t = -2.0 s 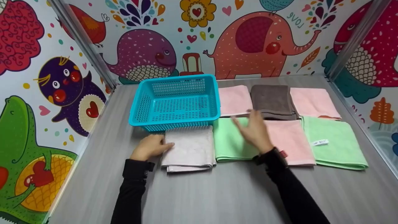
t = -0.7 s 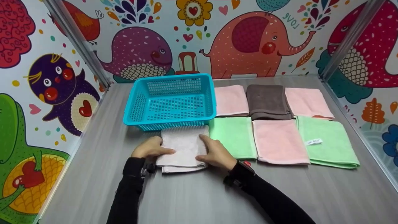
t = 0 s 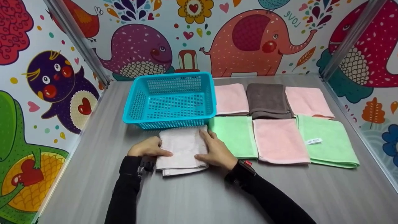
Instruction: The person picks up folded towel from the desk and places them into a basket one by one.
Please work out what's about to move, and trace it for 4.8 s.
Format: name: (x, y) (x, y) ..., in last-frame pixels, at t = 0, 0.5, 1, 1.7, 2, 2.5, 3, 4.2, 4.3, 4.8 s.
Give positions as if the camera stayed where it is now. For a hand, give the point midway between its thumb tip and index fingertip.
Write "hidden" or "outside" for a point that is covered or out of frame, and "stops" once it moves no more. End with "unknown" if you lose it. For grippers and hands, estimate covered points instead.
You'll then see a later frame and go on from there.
white folded towel: (182, 150) (182, 151) (187, 145) (187, 87) (188, 86) (188, 97) (187, 102) stops
left hand: (164, 156) (165, 156) (166, 153) (165, 89) (175, 93) (181, 110) (181, 116) (179, 103) (179, 103) (180, 120)
right hand: (198, 145) (195, 149) (199, 144) (198, 89) (197, 90) (193, 103) (199, 100) (199, 102) (198, 100) (202, 103)

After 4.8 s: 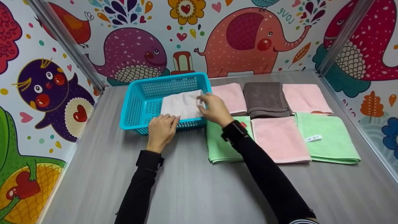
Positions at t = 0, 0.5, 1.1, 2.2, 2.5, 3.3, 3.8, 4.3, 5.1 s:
green folded towel: (225, 143) (225, 143) (229, 142) (216, 155) (217, 155) (217, 155) (217, 157) (218, 152) (190, 95)
left hand: (177, 123) (176, 124) (177, 125) (186, 129) (185, 127) (196, 154) (197, 154) (195, 150) (170, 95)
right hand: (198, 105) (238, 121) (238, 134) (224, 144) (225, 145) (226, 143) (225, 146) (227, 138) (204, 85)

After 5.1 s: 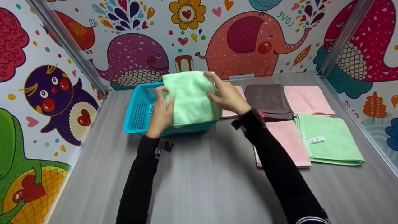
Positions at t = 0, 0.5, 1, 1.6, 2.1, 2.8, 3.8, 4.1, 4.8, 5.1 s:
green folded towel: (191, 98) (187, 104) (188, 108) stops
pink folded towel: (238, 93) (238, 93) (238, 93) (238, 93) (238, 93) (238, 93) (226, 99) (226, 104) (225, 130) (227, 142)
left hand: (171, 98) (174, 106) (173, 114) (174, 115) (174, 115) (182, 110) (188, 125) stops
right hand: (205, 88) (197, 102) (201, 109) (202, 114) (202, 115) (200, 104) (224, 113) (226, 119) (229, 145) (229, 157)

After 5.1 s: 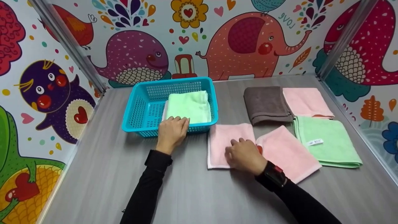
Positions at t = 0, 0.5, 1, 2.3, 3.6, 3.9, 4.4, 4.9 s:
pink folded towel: (229, 143) (229, 155) (231, 155) (225, 143) (187, 105) (187, 106) stops
left hand: (187, 124) (191, 125) (210, 159) (200, 147) (171, 100) (176, 108) (179, 112) (182, 108)
right hand: (229, 157) (237, 152) (242, 145) (234, 130) (197, 100) (200, 103) stops

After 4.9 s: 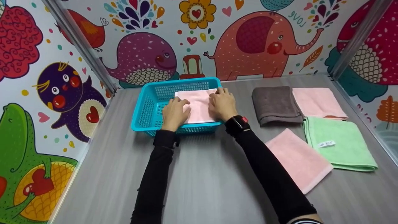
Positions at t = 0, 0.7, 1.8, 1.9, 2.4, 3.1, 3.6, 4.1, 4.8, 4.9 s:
pink folded towel: (298, 159) (298, 159) (276, 155) (271, 155) (237, 163) (234, 163) (235, 163) (233, 165) (229, 155) (228, 151)
left hand: (189, 109) (190, 123) (190, 122) (190, 123) (190, 123) (209, 157) (213, 156) (212, 154) (207, 147) (205, 143)
right hand: (210, 102) (265, 111) (282, 140) (278, 140) (250, 148) (245, 149) (245, 150) (244, 154) (242, 143) (240, 138)

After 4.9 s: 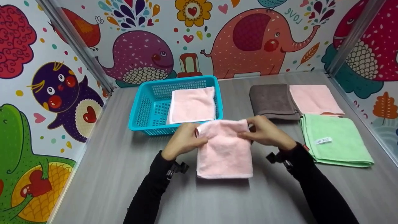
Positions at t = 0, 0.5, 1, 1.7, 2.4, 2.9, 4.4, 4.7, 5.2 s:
pink folded towel: (225, 149) (203, 112) (197, 95) (199, 100) (199, 101) (209, 99) stops
turquoise plastic basket: (176, 105) (176, 105) (176, 105) (176, 105) (176, 105) (176, 105) (197, 102) (205, 101) (211, 101)
left hand: (203, 141) (185, 110) (174, 88) (181, 102) (185, 106) (174, 103) (155, 112) (161, 112) (168, 111)
right hand: (238, 136) (218, 104) (209, 86) (208, 97) (209, 102) (210, 99) (268, 108) stops

